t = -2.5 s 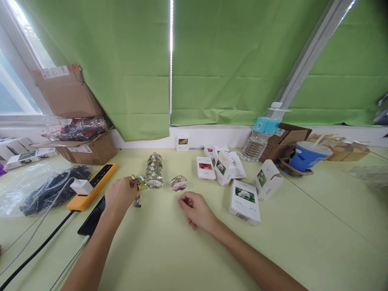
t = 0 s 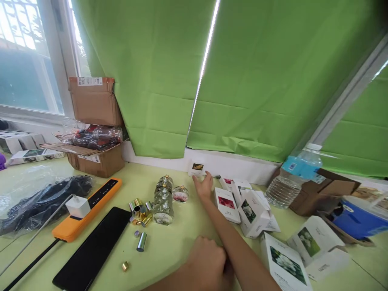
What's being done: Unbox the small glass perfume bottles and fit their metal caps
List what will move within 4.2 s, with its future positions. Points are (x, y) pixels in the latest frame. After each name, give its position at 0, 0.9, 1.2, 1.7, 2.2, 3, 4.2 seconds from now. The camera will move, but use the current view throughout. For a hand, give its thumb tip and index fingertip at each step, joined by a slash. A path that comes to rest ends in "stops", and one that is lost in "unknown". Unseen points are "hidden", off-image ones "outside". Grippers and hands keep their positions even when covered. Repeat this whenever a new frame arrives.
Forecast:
white perfume box with yellow flower picture: (198, 168) (199, 169) (207, 163) (241, 237) outside outside (218, 289)
left hand: (233, 275)/(223, 271) (229, 265)/(220, 262) (223, 253)/(217, 256) (218, 242)/(219, 242) outside/(217, 264) (207, 283)/(206, 248) (205, 267)/(201, 256)
right hand: (197, 178)/(207, 172) (193, 168)/(206, 166) (197, 166)/(212, 161) (230, 243)/(245, 223) outside/(231, 277) outside/(211, 254) outside/(210, 251)

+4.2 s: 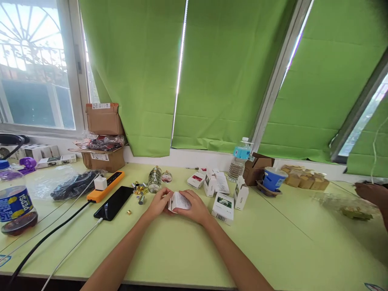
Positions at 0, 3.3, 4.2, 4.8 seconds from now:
left hand: (174, 195)/(174, 195) (172, 209)/(175, 206) (169, 189)/(168, 193) (173, 193)/(166, 192)

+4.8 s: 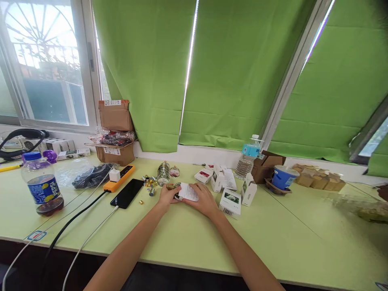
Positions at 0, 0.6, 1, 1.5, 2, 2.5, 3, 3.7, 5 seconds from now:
white perfume box with yellow flower picture: (189, 192) (193, 189) (204, 186) (211, 182) (214, 184) stops
round glass perfume bottle with yellow tint: (178, 192) (178, 190) (179, 191) (181, 194) (184, 195) (185, 196) (185, 197) (187, 199) (187, 200)
gold metal cap: hidden (169, 184) (172, 184) (176, 185) (182, 186) (185, 188) (188, 187) (190, 189) (196, 185)
left hand: (182, 187)/(175, 185) (180, 184)/(172, 181) (181, 186)/(177, 182) (185, 190)/(182, 183) (188, 195)/(185, 185) (190, 197)/(187, 189) (191, 200)/(189, 197) (193, 203)/(188, 201) (193, 203)/(190, 200)
right hand: (186, 201)/(189, 186) (190, 199)/(194, 181) (201, 187)/(207, 175) (215, 183)/(215, 173) (221, 181)/(224, 173) (216, 182)/(217, 173) (189, 193)/(188, 190) (188, 194)/(190, 196) (195, 187)/(196, 191)

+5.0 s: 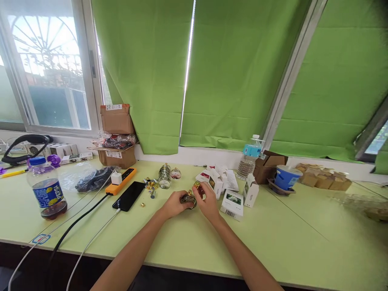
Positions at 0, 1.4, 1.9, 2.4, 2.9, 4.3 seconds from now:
gold metal cap: (197, 186) (197, 186) (187, 193) (188, 193) (187, 193) (180, 190)
left hand: (194, 205)/(191, 202) (186, 187)/(186, 186) (185, 187)/(188, 187) (185, 186)/(188, 193) (185, 186)/(187, 195) (185, 189)/(185, 190)
right hand: (196, 189)/(197, 192) (196, 189)/(195, 188) (191, 197)/(187, 185) (192, 196)/(187, 185) (192, 194)/(187, 184) (189, 196)/(189, 183)

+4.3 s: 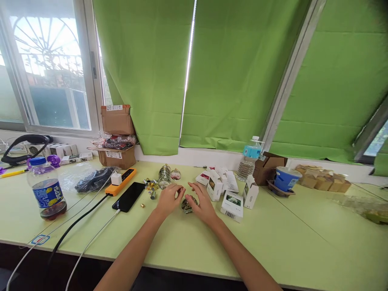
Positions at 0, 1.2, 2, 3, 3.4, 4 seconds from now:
left hand: (185, 190)/(185, 191) (175, 194)/(177, 189) (177, 199)/(178, 193) (157, 194)/(160, 190) (174, 185)/(174, 186) (187, 202)/(187, 196)
right hand: (189, 197)/(189, 184) (183, 207)/(184, 191) (183, 207)/(185, 190) (183, 209)/(184, 196) (185, 210)/(193, 206) (186, 208)/(186, 194)

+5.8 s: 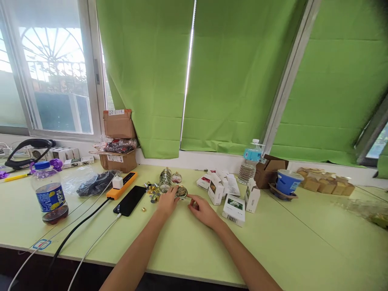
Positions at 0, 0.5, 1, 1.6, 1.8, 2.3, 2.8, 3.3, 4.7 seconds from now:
round glass perfume bottle with yellow tint: (181, 192) (181, 192) (180, 192) (180, 191) (179, 190) (178, 184) (177, 180) stops
left hand: (178, 198)/(179, 187) (179, 195)/(178, 182) (176, 192)/(175, 187) (178, 196)/(177, 194) (177, 196)/(177, 194) (176, 197)/(177, 195) (176, 197)/(177, 195) (176, 194)/(177, 193) (171, 192)/(165, 178)
right hand: (191, 207)/(186, 198) (190, 206)/(188, 201) (190, 205)/(190, 200) (185, 196)/(187, 191) (184, 194)/(186, 191) (182, 188)/(184, 186) (180, 186)/(183, 185) (179, 185)/(183, 185) (185, 198)/(182, 197)

